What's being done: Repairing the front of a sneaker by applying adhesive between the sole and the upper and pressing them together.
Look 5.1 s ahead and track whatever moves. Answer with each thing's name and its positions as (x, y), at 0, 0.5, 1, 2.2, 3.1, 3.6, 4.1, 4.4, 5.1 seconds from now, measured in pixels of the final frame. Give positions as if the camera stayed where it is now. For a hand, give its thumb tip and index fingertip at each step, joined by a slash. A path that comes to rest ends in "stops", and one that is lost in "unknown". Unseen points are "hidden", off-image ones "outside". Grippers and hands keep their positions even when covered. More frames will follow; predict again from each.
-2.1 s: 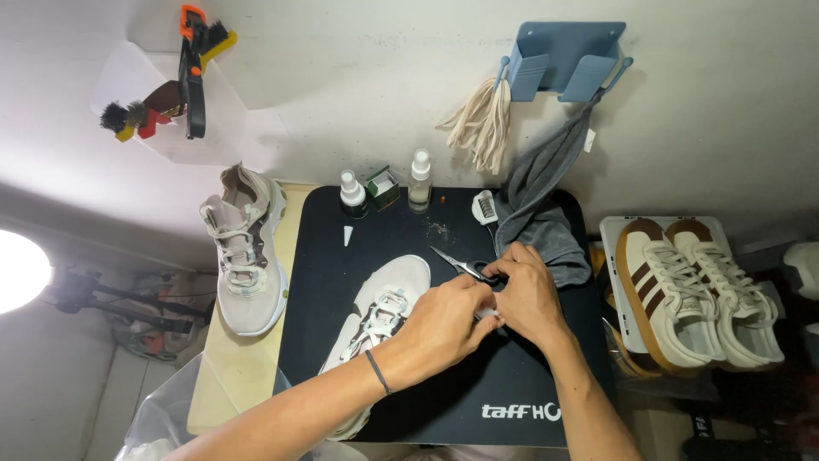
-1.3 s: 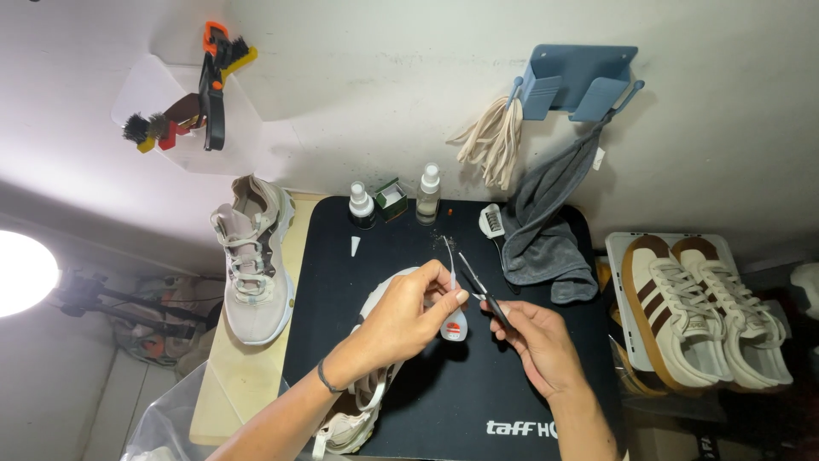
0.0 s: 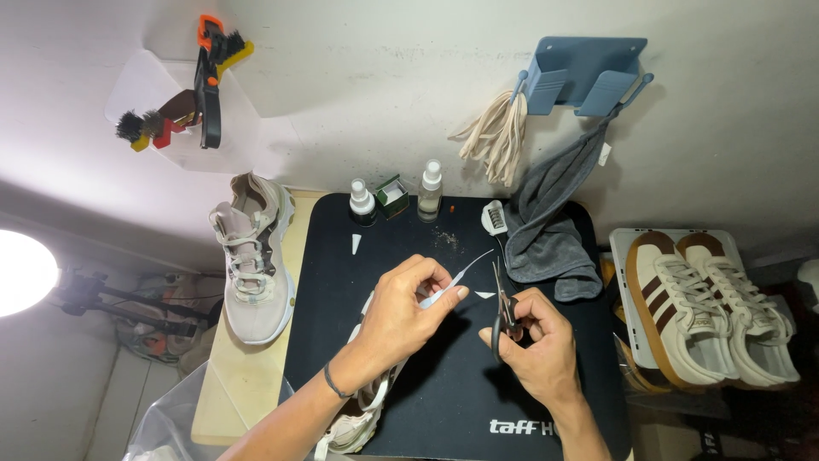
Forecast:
black-handled scissors: (502, 309) (500, 303) (494, 297) (495, 312) (488, 319) hidden hidden hidden hidden
small glue bottle with thin nozzle: (435, 298) (439, 304) (439, 311) (438, 337) (444, 322) (449, 320) (467, 299) (455, 294) (472, 298)
beige sneaker with white sole: (370, 371) (370, 371) (370, 371) (370, 371) (370, 371) (370, 371) (369, 358) (375, 363) (405, 384)
left hand: (463, 290)/(445, 299) (466, 296)/(446, 304) (465, 304)/(440, 312) (462, 307)/(443, 320) (463, 295)/(455, 306) (462, 291)/(456, 305) (366, 294)/(359, 295) (391, 314)/(374, 309) (413, 327)/(415, 306)
right hand: (482, 332)/(506, 330) (479, 324)/(508, 329) (475, 319)/(505, 327) (496, 327)/(508, 315) (489, 319)/(496, 322) (449, 326)/(461, 304) (468, 304)/(465, 289) (461, 296)/(454, 284) (479, 300)/(471, 295)

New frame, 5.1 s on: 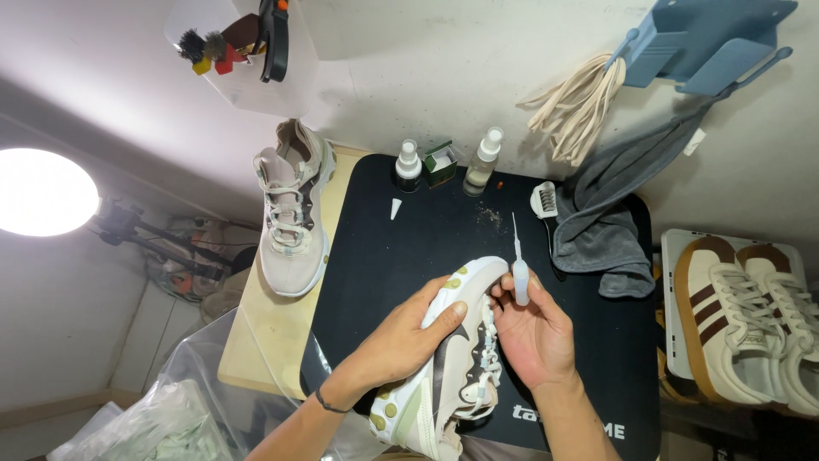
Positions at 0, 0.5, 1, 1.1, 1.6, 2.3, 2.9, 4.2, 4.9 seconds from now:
small glue bottle with thin nozzle: (521, 280) (519, 281) (515, 284) (521, 283) (545, 284) (546, 284) (549, 284) (564, 280) (569, 285)
beige sneaker with white sole: (448, 359) (430, 347) (432, 346) (434, 347) (442, 353) (449, 355) (448, 352) stops
left hand: (463, 302)/(460, 281) (434, 291)/(442, 284) (442, 275)/(440, 280) (445, 278)/(442, 278) (458, 287)/(452, 284) (472, 289)/(457, 289) (471, 277)/(457, 293) (466, 280)/(452, 289) (463, 281)/(452, 288)
right hand: (528, 283)/(520, 277) (528, 286)/(517, 266) (526, 288)/(516, 273) (533, 284)/(521, 272) (556, 285)/(541, 268) (560, 285)/(541, 269) (564, 286)/(541, 269) (569, 283)/(549, 270) (569, 286)/(559, 289)

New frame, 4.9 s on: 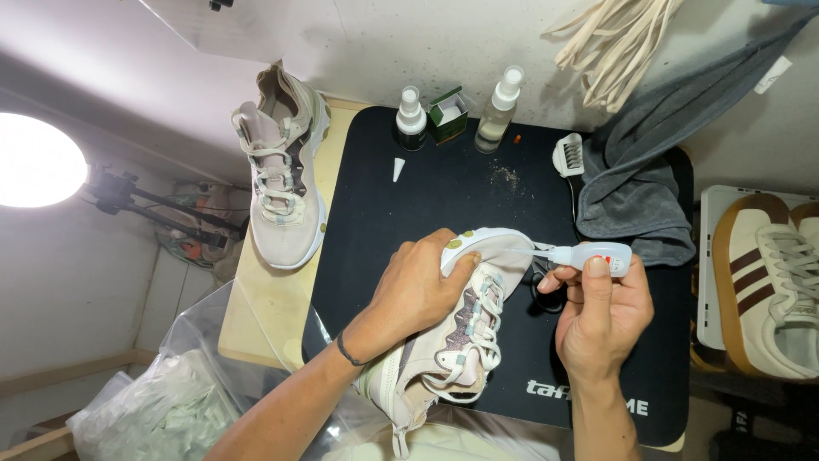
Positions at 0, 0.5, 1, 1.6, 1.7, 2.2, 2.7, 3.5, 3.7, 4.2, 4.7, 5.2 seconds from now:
small glue bottle with thin nozzle: (596, 257) (591, 256) (632, 243) (646, 251) (639, 250) (629, 250) (623, 252) (625, 251) (624, 252) (624, 251) (627, 248) (626, 244)
beige sneaker with white sole: (452, 328) (453, 329) (462, 318) (469, 321) (467, 321) stops
left hand: (472, 254)/(460, 261) (470, 255)/(462, 258) (479, 241)/(469, 252) (488, 245)/(485, 251) (485, 244)/(483, 249) (483, 247)/(481, 250) (485, 248)/(478, 256) stops
right hand: (596, 259)/(584, 262) (591, 256)/(580, 259) (633, 243)/(613, 242) (644, 253)/(643, 251) (638, 254)/(639, 251) (619, 251)/(628, 247) (616, 254)/(623, 250) (620, 252)/(627, 248) (619, 254)/(624, 248) (621, 251)/(626, 249) (623, 249)/(626, 250) (623, 243)/(630, 246)

